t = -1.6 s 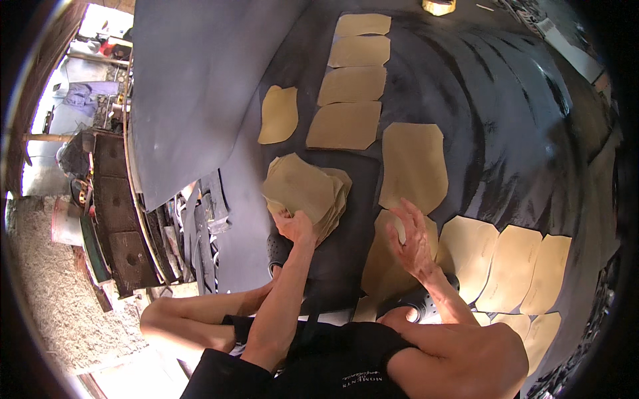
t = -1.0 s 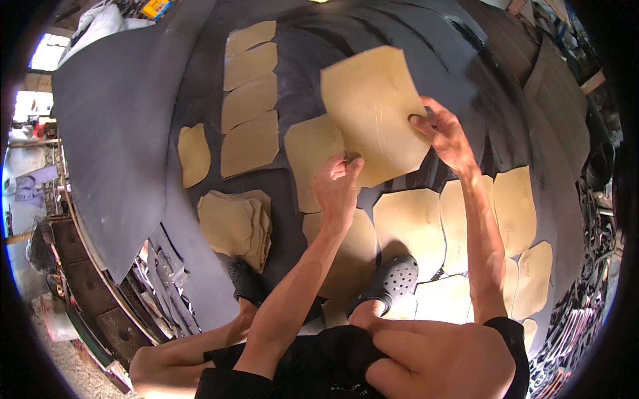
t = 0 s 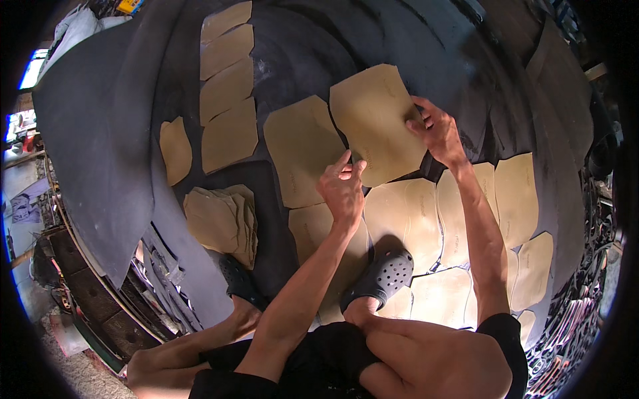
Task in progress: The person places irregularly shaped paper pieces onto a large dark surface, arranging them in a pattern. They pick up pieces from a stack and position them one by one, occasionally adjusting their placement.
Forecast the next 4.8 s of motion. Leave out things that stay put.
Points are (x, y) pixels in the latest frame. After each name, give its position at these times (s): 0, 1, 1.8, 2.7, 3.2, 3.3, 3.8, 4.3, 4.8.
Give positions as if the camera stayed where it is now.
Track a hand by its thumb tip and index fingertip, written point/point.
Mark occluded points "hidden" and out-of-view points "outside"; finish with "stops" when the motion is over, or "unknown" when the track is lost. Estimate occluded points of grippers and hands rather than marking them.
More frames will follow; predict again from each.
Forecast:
narrow sole-shaped tan paper piece: hidden (221, 215) (279, 153) (342, 198) (344, 195) (344, 197) (347, 193) (342, 203) (393, 176)
wide tan paper piece: hidden hidden (208, 225) (196, 215) (191, 219) (199, 218) (133, 216) (195, 137) (271, 109)
left hand: (363, 162)/(350, 152) (225, 220)/(213, 232) (287, 187)/(284, 178) (216, 222)/(200, 211) (184, 235)/(205, 242) (194, 230)/(209, 228) (99, 236)/(90, 247) (177, 186)/(178, 175) (297, 164)/(315, 160)
right hand: (410, 124)/(414, 98) (361, 166)/(368, 133) (348, 185)/(356, 155) (361, 200)/(365, 172) (364, 197)/(363, 175) (362, 197)/(360, 177) (361, 207)/(365, 175) (344, 170)/(320, 142) (462, 214)/(472, 172)

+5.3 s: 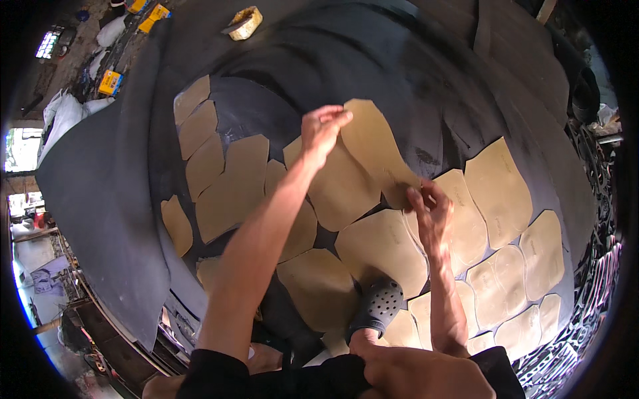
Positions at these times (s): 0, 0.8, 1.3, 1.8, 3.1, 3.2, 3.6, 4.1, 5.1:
narrow sole-shaped tan paper piece: (379, 150) (387, 142) (386, 145) (386, 145) (386, 145) (386, 145) (386, 146) (391, 156) (271, 264)
wide tan paper piece: (240, 180) (240, 180) (240, 180) (242, 175) (430, 119) (429, 119) (472, 113) (503, 148) (396, 132)
left hand: (350, 115)/(344, 112) (355, 128)/(358, 112) (253, 197)/(244, 223) (248, 200)/(240, 196) (381, 92)/(376, 85) (380, 91)/(374, 83) (358, 114)/(352, 101) (350, 150)/(344, 146) (354, 101)/(351, 96)
right hand: (410, 190)/(416, 182) (414, 172)/(422, 169) (354, 208)/(355, 194) (342, 220)/(343, 207) (448, 155)/(455, 158) (448, 154)/(456, 156) (485, 141)/(489, 137) (526, 159)/(527, 150) (425, 165)/(431, 165)

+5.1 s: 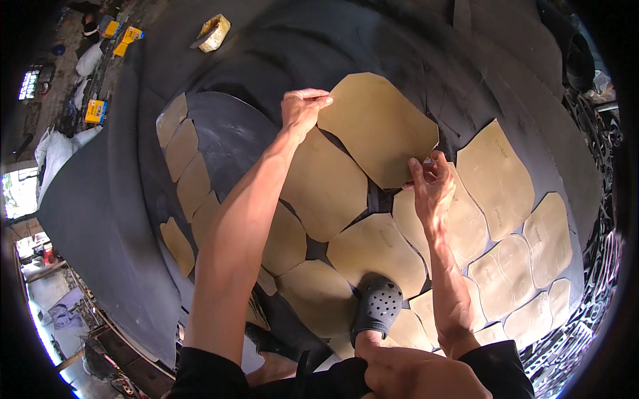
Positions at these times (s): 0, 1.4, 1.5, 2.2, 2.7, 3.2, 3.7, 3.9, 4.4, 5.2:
narrow sole-shaped tan paper piece: (266, 280) (247, 257) (268, 241) (527, 146) stops
wide tan paper piece: hidden hidden hidden hidden hidden (222, 301) (239, 296) (201, 299) (161, 282) (438, 82)
left hand: (330, 100)/(326, 95) (248, 251)/(231, 244) (266, 256)/(256, 240) (496, 106)/(491, 94) (492, 121)/(505, 110) (283, 231)/(270, 215) (235, 288)/(221, 290) (230, 294)/(222, 286) (208, 278)/(194, 261) (380, 72)/(376, 70)
right hand: (413, 159)/(420, 158) (326, 224)/(322, 194) (322, 231)/(320, 195) (543, 183)/(540, 187) (538, 179)/(556, 171) (504, 179)/(519, 163) (359, 227)/(361, 210) (305, 260)/(299, 234) (251, 285)/(216, 257) (460, 138)/(466, 137)

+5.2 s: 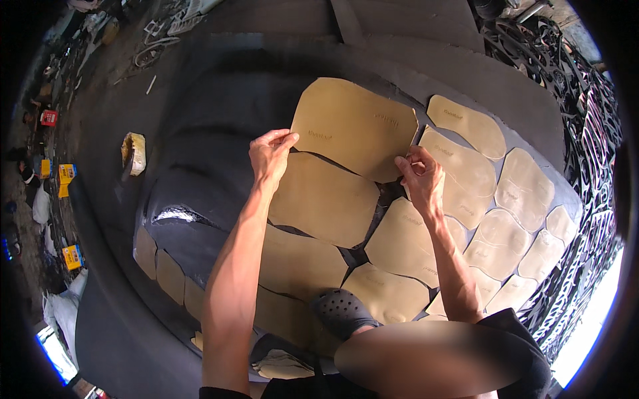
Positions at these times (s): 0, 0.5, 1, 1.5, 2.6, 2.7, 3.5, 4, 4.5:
wide tan paper piece: (324, 199) (324, 199) (324, 199) (324, 199) (311, 205) (314, 204) (300, 212) stops
wide tan paper piece: hidden hidden hidden hidden hidden hidden (279, 374) (297, 353) (257, 384)
left hand: (297, 135)/(291, 132) (293, 121)/(287, 116) (300, 138)/(292, 125) (337, 200)/(326, 182) (329, 237)/(320, 225) (343, 238)/(319, 221) (263, 343)/(256, 348) (290, 364)/(295, 375) (270, 369)/(253, 366)
right hand: (400, 159)/(404, 151) (405, 143)/(407, 135) (401, 159)/(413, 153) (369, 133)/(381, 103) (361, 191)/(359, 182) (370, 179)/(371, 170) (315, 174)/(310, 147) (291, 209)/(279, 186) (277, 339)/(256, 330)

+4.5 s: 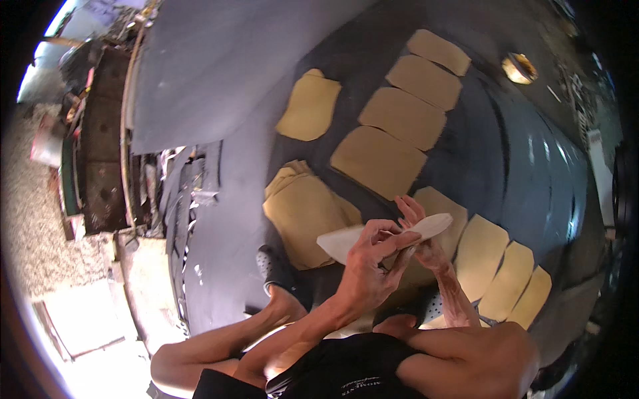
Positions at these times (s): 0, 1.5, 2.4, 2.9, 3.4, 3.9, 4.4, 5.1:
wide tan paper piece: (384, 237) (458, 161) stops
wide tan paper piece: (305, 217) (305, 217) (306, 214) (409, 207) (494, 202) (510, 187) (503, 182) (503, 184)
left hand: (399, 250)/(404, 228) (425, 171)/(418, 163) (310, 234)/(283, 233) (383, 235)/(387, 216) (457, 233)/(439, 198) (482, 195)/(477, 186) (474, 195)/(470, 184) (473, 199)/(470, 184)
right hand: (403, 238)/(405, 206) (475, 167)/(485, 158) (453, 156)/(465, 141) (412, 224)/(413, 206) (502, 229)/(505, 219) (520, 208)/(529, 195) (512, 206)/(522, 195) (511, 207)/(522, 194)

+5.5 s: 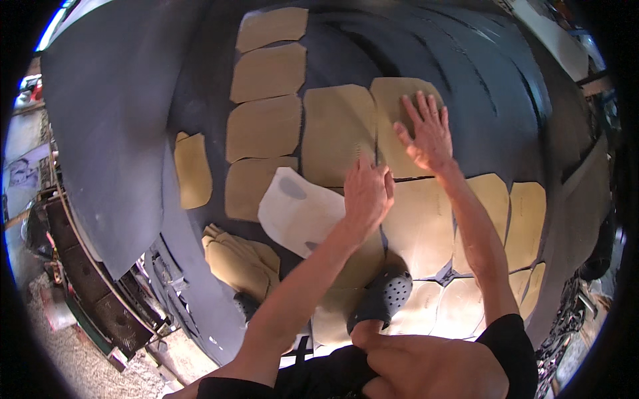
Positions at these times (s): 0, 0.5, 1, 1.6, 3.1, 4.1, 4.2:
tan paper piece with white back: (302, 213) (304, 202) (467, 154) (473, 124) stops
left hand: (390, 176)/(375, 164) (336, 219)/(326, 207) (424, 170)/(414, 164) (447, 140)/(437, 130) (259, 257)/(238, 267) (266, 260)/(260, 263) (260, 262)/(258, 265)
right hand: (405, 119)/(412, 92) (386, 180)/(386, 169) (488, 156)/(493, 136) (495, 130)/(500, 121) (446, 151)/(454, 126) (271, 267)/(269, 258) (270, 268)/(267, 259)

